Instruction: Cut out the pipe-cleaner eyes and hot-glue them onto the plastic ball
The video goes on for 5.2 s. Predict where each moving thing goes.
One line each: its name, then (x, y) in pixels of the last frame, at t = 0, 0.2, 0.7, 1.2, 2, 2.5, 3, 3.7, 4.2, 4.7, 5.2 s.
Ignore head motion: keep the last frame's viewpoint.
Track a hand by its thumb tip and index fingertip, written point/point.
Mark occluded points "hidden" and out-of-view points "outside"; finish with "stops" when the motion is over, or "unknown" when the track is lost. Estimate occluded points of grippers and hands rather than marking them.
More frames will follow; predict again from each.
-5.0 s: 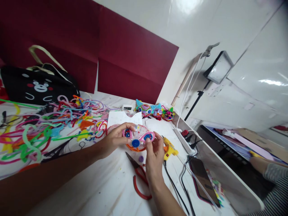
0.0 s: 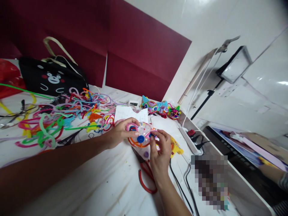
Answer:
clear plastic ball with blue nose and orange trim: (141, 136) (141, 136) (141, 135) (141, 135) (141, 135) (141, 136) (140, 134) (144, 136) (144, 139) (146, 140) (145, 142)
pink and blue pipe-cleaner eye: (153, 134) (152, 134) (151, 135) (151, 135) (151, 135) (151, 136) (150, 134) (148, 139) (154, 139) (157, 139) (159, 141)
left hand: (140, 134)/(138, 127) (140, 133)/(138, 126) (140, 133)/(138, 126) (140, 132)/(138, 125) (141, 132)/(138, 126) (139, 133)/(137, 125) (137, 132)/(135, 124) (135, 133)/(134, 125) (138, 134)/(137, 126) (144, 136)/(142, 126) (146, 141)/(143, 127)
right hand: (154, 137)/(151, 133) (153, 138)/(150, 133) (149, 138)/(149, 132) (150, 138)/(150, 133) (151, 137)/(150, 133) (148, 136)/(154, 131) (145, 137)/(152, 126) (143, 140)/(157, 125) (148, 143)/(155, 129) (153, 142)/(155, 126) (156, 144)/(158, 131)

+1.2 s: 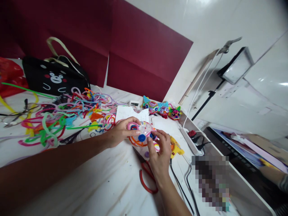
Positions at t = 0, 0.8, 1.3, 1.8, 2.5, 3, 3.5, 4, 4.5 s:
clear plastic ball with blue nose and orange trim: (142, 135) (142, 135) (143, 136) (142, 134) (145, 136) (145, 138) (147, 140) (146, 142) (143, 144)
pink and blue pipe-cleaner eye: (134, 128) (133, 127) (133, 128) (133, 126) (134, 128) (134, 127) (135, 129) (137, 133) (135, 134)
pink and blue pipe-cleaner eye: (153, 135) (152, 135) (152, 136) (151, 134) (149, 139) (156, 139) (159, 139) (160, 141) (159, 142)
left hand: (141, 132)/(139, 125) (142, 132)/(139, 125) (141, 133)/(138, 125) (138, 132)/(136, 123) (136, 133)/(136, 125) (140, 134)/(139, 126) (146, 136)/(143, 126) (148, 141)/(144, 127) (147, 145)/(143, 130)
right hand: (151, 138)/(151, 133) (152, 137)/(151, 133) (150, 136)/(155, 131) (146, 136)/(154, 126) (144, 140)/(159, 125) (150, 142)/(156, 129) (155, 142)/(157, 126) (158, 144)/(160, 131) (156, 146)/(155, 134)

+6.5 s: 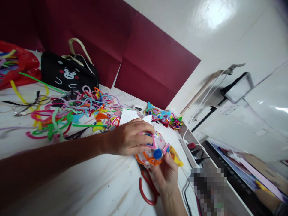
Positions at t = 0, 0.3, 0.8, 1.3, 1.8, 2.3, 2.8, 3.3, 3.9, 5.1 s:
clear plastic ball with blue nose and orange trim: (153, 150) (153, 150) (154, 152) (154, 153) (155, 154) (153, 153) (159, 150) (164, 149) (162, 150) (156, 148)
pink and blue pipe-cleaner eye: (150, 140) (150, 141) (151, 141) (150, 143) (152, 147) (149, 146) (152, 142) (157, 138) (154, 139) (149, 137)
pink and blue pipe-cleaner eye: (167, 149) (167, 149) (169, 150) (168, 151) (170, 152) (168, 153) (172, 153) (176, 152) (174, 151) (168, 149)
left hand: (150, 149)/(153, 147) (150, 148)/(154, 146) (144, 146)/(154, 147) (143, 147)/(153, 151) (146, 147)/(156, 149) (147, 147)/(157, 147) (148, 143)/(155, 141) (149, 142)/(160, 142) (148, 144)/(158, 142) (143, 145)/(155, 146)
right hand: (165, 152)/(166, 144) (166, 153)/(166, 143) (168, 154)/(167, 144) (168, 156)/(167, 144) (168, 156)/(166, 145) (166, 156)/(165, 145) (169, 157)/(171, 136) (174, 155)/(175, 135) (172, 155)/(173, 139) (165, 154)/(169, 138)

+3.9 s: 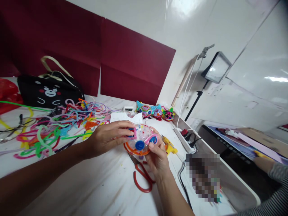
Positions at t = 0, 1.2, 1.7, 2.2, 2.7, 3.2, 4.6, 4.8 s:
clear plastic ball with blue nose and orange trim: (141, 141) (137, 142) (128, 151) (109, 169) (103, 174) (104, 174) (106, 176) (105, 178)
pink and blue pipe-cleaner eye: (131, 133) (128, 133) (121, 140) hidden hidden hidden hidden hidden
pink and blue pipe-cleaner eye: (153, 140) (149, 140) (140, 143) (121, 154) (117, 159) (114, 156) (121, 159) (121, 159)
left hand: (127, 139)/(135, 135) (125, 142)/(134, 140) (119, 146)/(123, 145) (101, 160)/(103, 157) (96, 164)/(99, 162) (99, 161)/(99, 160) (98, 166)/(103, 165) (96, 173)/(105, 164)
right hand: (149, 144)/(153, 129) (145, 144)/(150, 130) (135, 149)/(139, 137) (116, 157)/(123, 150) (108, 166)/(118, 157) (104, 164)/(116, 160) (114, 162)/(112, 157) (114, 164)/(110, 159)

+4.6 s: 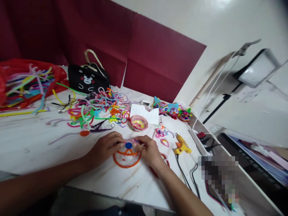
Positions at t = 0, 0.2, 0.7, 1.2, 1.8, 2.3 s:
left hand: (122, 143)/(125, 144) (121, 148)/(127, 144) (118, 154)/(126, 142) (115, 156)/(125, 144) (117, 150)/(127, 143) (119, 144)/(125, 145)
right hand: (134, 144)/(132, 139) (135, 145)/(131, 141) (137, 148)/(132, 141) (139, 148)/(136, 140) (138, 149)/(133, 146) (140, 149)/(132, 144)

